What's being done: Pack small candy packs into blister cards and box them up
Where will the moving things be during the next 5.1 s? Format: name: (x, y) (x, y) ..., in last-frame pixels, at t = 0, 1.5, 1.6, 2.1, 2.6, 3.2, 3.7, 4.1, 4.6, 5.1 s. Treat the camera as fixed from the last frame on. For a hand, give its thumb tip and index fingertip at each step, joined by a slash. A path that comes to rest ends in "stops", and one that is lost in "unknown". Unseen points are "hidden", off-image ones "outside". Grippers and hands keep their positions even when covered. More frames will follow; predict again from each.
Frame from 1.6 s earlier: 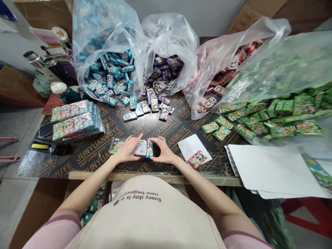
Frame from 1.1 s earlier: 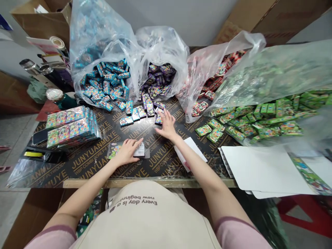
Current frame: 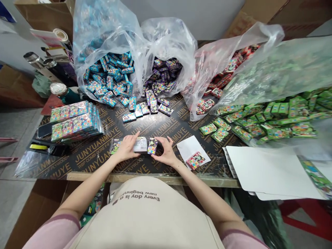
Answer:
red candy pack: hidden (231, 113) (221, 119) (161, 129) (154, 140) (151, 146) hidden hidden hidden hidden
red candy pack: hidden (224, 107) (213, 114) (151, 126) (159, 129) stops
green candy pack: (208, 129) (208, 129) (208, 129) (208, 129) (208, 129) (208, 129) (208, 129) (210, 128) (154, 143) (155, 145)
left hand: (139, 153)/(140, 132) (141, 151)/(141, 137) (143, 145)/(142, 134) (154, 127)/(148, 126) (155, 136)/(151, 140) (140, 156)/(142, 135) (143, 154)/(142, 133) (143, 154)/(144, 136) (160, 143)/(157, 143) (138, 156)/(140, 135)
right hand: (153, 154)/(154, 138) (223, 113)/(231, 105) (212, 119)/(221, 110) (159, 136)/(161, 122) (155, 147)/(157, 128) (153, 154)/(153, 140) (148, 158)/(151, 135) (200, 129)/(212, 119) (155, 154)/(160, 132) (157, 153)/(156, 139)

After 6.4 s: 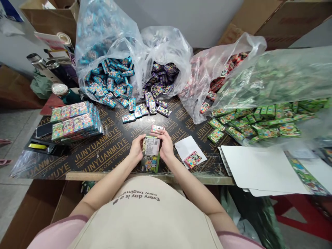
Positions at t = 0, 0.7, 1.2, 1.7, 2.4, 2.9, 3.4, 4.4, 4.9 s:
clear sleeve with printed card: (150, 154) (149, 154) (152, 157) (153, 158) (138, 149) stops
white label sheet: (189, 150) (189, 150) (189, 150) (189, 150) (193, 153) (195, 158) (194, 151) (189, 155) (185, 163)
red candy pack with cartoon face: (192, 160) (192, 160) (192, 160) (192, 160) (207, 160) (189, 154) stops
left hand: (146, 134)/(145, 137) (149, 136)/(147, 134) (150, 145)/(149, 144) (152, 147)/(150, 146) (187, 149)/(181, 142) (191, 161)/(180, 158) (186, 149)/(175, 142) (180, 148)/(172, 149) (176, 149)/(169, 147)
right hand: (159, 134)/(160, 132) (155, 134)/(156, 134) (158, 143)/(154, 142) (160, 142)/(154, 140) (199, 160)/(210, 150) (219, 157)/(203, 149) (198, 160)/(197, 150) (199, 156)/(199, 159) (202, 154)/(201, 152)

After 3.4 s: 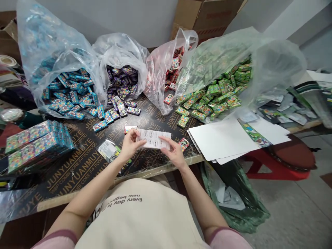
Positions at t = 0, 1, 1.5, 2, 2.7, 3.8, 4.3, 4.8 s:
clear sleeve with printed card: (113, 154) (113, 154) (113, 154) (113, 154) (113, 154) (117, 157) (123, 155) (125, 156)
white label sheet: (154, 140) (149, 145) (150, 153) (156, 152) (164, 151) (147, 153) stops
left hand: (147, 141)/(139, 137) (143, 141)/(138, 145) (143, 143)/(138, 143) unknown
right hand: (160, 147)/(159, 139) (160, 143)/(162, 146) (167, 141)/(167, 139) (181, 142)/(186, 130) (170, 136)/(168, 132) (182, 131)/(194, 124) (122, 131)/(127, 120) (126, 131)/(132, 122)

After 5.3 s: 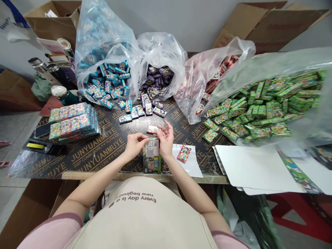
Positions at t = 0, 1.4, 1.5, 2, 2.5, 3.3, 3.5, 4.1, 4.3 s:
clear sleeve with printed card: (152, 155) (152, 156) (152, 156) (139, 133) (145, 155) (149, 156) stops
blue candy pack: hidden hidden hidden hidden (146, 139) (150, 142) stops
left hand: (149, 139)/(148, 140) (152, 140)/(147, 144) (153, 141)/(149, 143) (122, 133)/(119, 131) (143, 138)/(144, 136) (146, 142)/(145, 142) (146, 142)/(146, 143) (149, 145)/(151, 144) (147, 145)/(150, 145)
right hand: (158, 130)/(165, 122) (149, 139)/(147, 122) (150, 139)/(150, 119) (160, 136)/(167, 126) (147, 139)/(151, 124) (154, 137)/(155, 129) (155, 139)/(155, 132) (159, 143)/(156, 137) (160, 141)/(158, 136)

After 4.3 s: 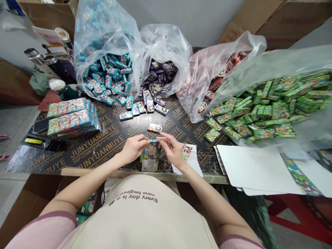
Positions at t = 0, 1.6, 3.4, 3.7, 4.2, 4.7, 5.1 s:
clear sleeve with printed card: (150, 155) (139, 146) hidden hidden hidden hidden (85, 141)
blue candy pack: (154, 141) (141, 144) hidden hidden hidden hidden (98, 138)
stack of clear sleeves with cards: hidden hidden hidden hidden hidden outside (221, 130)
left hand: (148, 143)/(151, 143) (126, 153)/(130, 144) (152, 151)/(157, 142) unknown
right hand: (162, 140)/(160, 134) (155, 138)/(157, 124) unknown

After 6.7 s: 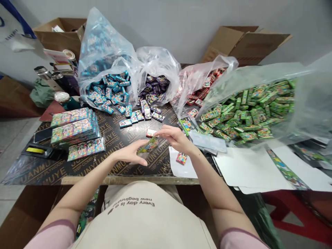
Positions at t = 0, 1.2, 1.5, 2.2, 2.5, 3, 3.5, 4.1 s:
clear sleeve with printed card: (148, 146) (140, 147) (146, 151) (146, 153) (147, 156) stops
left hand: (147, 165)/(154, 146) (143, 140)/(145, 142) (144, 145)/(137, 154) (140, 133)/(144, 135) (144, 138)/(145, 137) (148, 144)/(147, 143) (148, 147)/(146, 146) (144, 149)/(147, 148)
right hand: (161, 133)/(153, 137) (153, 134)/(156, 123) (148, 142)/(146, 140) (157, 139)/(151, 136) (153, 137)/(150, 138) (154, 144)/(151, 143) (153, 143)/(152, 145) (156, 148)/(154, 147)

